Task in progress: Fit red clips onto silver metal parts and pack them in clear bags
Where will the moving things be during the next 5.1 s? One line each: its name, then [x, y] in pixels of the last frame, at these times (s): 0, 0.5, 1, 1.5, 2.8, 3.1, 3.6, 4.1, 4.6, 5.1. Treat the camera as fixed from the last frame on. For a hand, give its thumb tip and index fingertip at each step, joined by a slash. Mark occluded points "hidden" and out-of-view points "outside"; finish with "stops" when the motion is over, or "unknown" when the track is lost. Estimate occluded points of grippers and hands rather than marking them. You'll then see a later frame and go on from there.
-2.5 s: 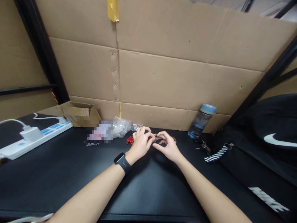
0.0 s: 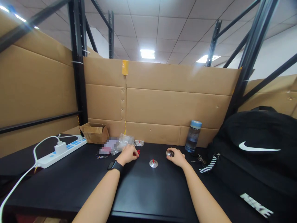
round silver metal disc: [154, 164] [154, 164] [154, 164] [154, 164] [154, 164] [154, 164] [152, 164] [151, 153] [151, 154] [154, 153]
round silver metal disc: [169, 154] [170, 153] [159, 147] [153, 147] [153, 153] [151, 154] [147, 155] [150, 153] [151, 154] [153, 153]
small red clip: [154, 162] [154, 162] [154, 162] [154, 162] hidden hidden [153, 161] [154, 152] [155, 152] [156, 153]
small red clip: hidden [147, 157] [149, 148] [151, 148] [152, 153] [150, 154] [145, 152] [148, 152] stops
left hand: [136, 157]/[138, 156] [145, 156]/[146, 159] [148, 148]/[149, 149] [150, 148]/[151, 149] [152, 155]/[152, 155] [151, 156]/[151, 156] [145, 153]/[146, 154] [150, 152]/[150, 154] [151, 152]/[151, 154] [127, 145]/[129, 142]
right hand: [169, 158]/[167, 151] [170, 157]/[168, 151] [159, 152]/[159, 144] [152, 154]/[154, 147] [154, 153]/[153, 155] [153, 153]/[152, 155] [154, 164]/[153, 163] [153, 153]/[154, 154] [153, 153]/[151, 149] [153, 159]/[152, 149]

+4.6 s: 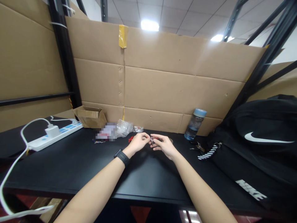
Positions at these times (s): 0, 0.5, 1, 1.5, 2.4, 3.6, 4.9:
round silver metal disc: [152, 141] [154, 140] [158, 136] [164, 135] [162, 148] [155, 143] hidden
round silver metal disc: [151, 141] [153, 140] [157, 136] [163, 135] [161, 149] [154, 143] hidden
small clear plastic bag: hidden [127, 127] [129, 126] [158, 147] [156, 145] [157, 146] [155, 142]
small red clip: [156, 139] [157, 140] [161, 137] [167, 136] [164, 147] hidden hidden
small red clip: [149, 139] [151, 139] [155, 135] [161, 135] hidden hidden hidden
left hand: [151, 138]/[151, 140] [126, 131]/[128, 128] [128, 124]/[129, 124] [158, 159]/[159, 156] [157, 163]/[161, 155] [147, 148]/[155, 140] [150, 145]/[152, 144]
right hand: [154, 139]/[151, 135] [153, 146]/[153, 136] [157, 141]/[157, 133] [164, 140]/[166, 136] [164, 155]/[161, 150] [163, 142]/[161, 139] [159, 145]/[154, 137]

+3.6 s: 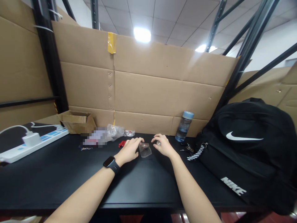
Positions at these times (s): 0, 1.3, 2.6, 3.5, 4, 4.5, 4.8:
small clear plastic bag: [145, 149] [144, 145] [138, 134] stops
round silver metal disc: hidden hidden [160, 144] [160, 144] [158, 138] [147, 139] [141, 139]
small red clip: hidden hidden hidden hidden [135, 151] [136, 140] [139, 140]
left hand: [137, 152]/[145, 144] [140, 149]/[143, 148] [122, 138]/[124, 136] [136, 152]/[137, 150] [133, 150]/[132, 153] [136, 142]/[137, 140] [138, 140]/[139, 142]
right hand: [153, 145]/[151, 143] [149, 148]/[145, 140] [142, 138]/[138, 136] [160, 147]/[158, 141] [158, 143]/[157, 136] [146, 146]/[147, 134] [141, 146]/[142, 134]

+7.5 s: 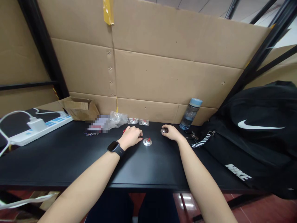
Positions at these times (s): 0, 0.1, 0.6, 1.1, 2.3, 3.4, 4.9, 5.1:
round silver metal disc: [164, 131] [164, 132] [164, 131] [155, 125] [146, 125] [138, 142] [145, 134] [145, 134]
left hand: [142, 138]/[142, 139] [142, 138]/[141, 140] [144, 132]/[144, 133] [146, 129]/[146, 129] [146, 128]/[146, 129] [137, 146]/[140, 143] [145, 129]/[144, 133] [143, 130]/[143, 134]
right hand: [164, 134]/[161, 129] [164, 134]/[162, 131] [165, 135]/[163, 130] [156, 130]/[155, 123] [149, 129]/[148, 130] [140, 149]/[144, 146] [147, 132]/[147, 134] [146, 133]/[147, 136]

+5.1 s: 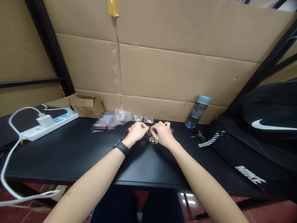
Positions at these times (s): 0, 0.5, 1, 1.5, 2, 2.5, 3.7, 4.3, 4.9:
round silver metal disc: [154, 141] [154, 141] [154, 141] [154, 141] [154, 141] [153, 140] [154, 132] [152, 125] [154, 124]
round silver metal disc: [150, 131] [149, 131] [153, 123] [152, 124] [150, 128] [144, 136] [150, 132] [151, 125] [153, 124]
small red clip: [156, 138] [156, 138] [156, 138] [155, 138] [155, 138] [155, 138] hidden hidden [157, 125]
small red clip: [149, 131] hidden hidden hidden [151, 128] [143, 134] hidden hidden [150, 124]
left hand: [149, 128]/[148, 132] [150, 127]/[150, 131] [154, 127]/[151, 124] [150, 125]/[149, 119] [148, 126]/[152, 121] [142, 132]/[149, 130] [149, 130]/[148, 133] [152, 124]/[151, 128] [134, 123]/[133, 116]
right hand: [152, 131]/[152, 133] [152, 130]/[152, 133] [154, 125]/[153, 126] [150, 131]/[151, 121] [150, 131]/[152, 128] [154, 142]/[154, 138] [156, 130]/[156, 133] [154, 126]/[152, 120] [153, 128]/[153, 119]

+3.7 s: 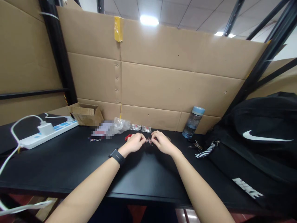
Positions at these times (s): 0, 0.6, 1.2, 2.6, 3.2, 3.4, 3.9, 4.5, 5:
round silver metal disc: [150, 141] [149, 135] [151, 134] [161, 131] [160, 140] [163, 141] [164, 146] [158, 143] [154, 139]
round silver metal disc: [147, 141] [148, 135] [150, 134] [160, 131] [159, 141] [162, 141] [163, 146] [157, 144] [153, 140]
small clear plastic bag: hidden hidden [120, 125] [152, 150] [162, 150] [161, 150] [154, 144] stops
small red clip: hidden hidden [153, 134] [164, 132] [162, 140] [166, 139] [166, 145] [159, 141] hidden
small red clip: hidden hidden [147, 134] [158, 132] hidden hidden hidden hidden hidden
left hand: [146, 139]/[145, 142] [148, 133]/[148, 137] [131, 132]/[131, 125] [151, 151]/[149, 151] [158, 159]/[164, 157] [159, 162]/[163, 157] [158, 158]/[161, 152] [156, 157]/[160, 152] [155, 154]/[157, 154]
right hand: [153, 139]/[153, 142] [150, 135]/[149, 129] [150, 137]/[150, 129] [161, 134]/[163, 132] [163, 146]/[162, 141] [165, 146]/[164, 142] [167, 153]/[165, 148] [160, 147]/[155, 140] [153, 141]/[155, 134]

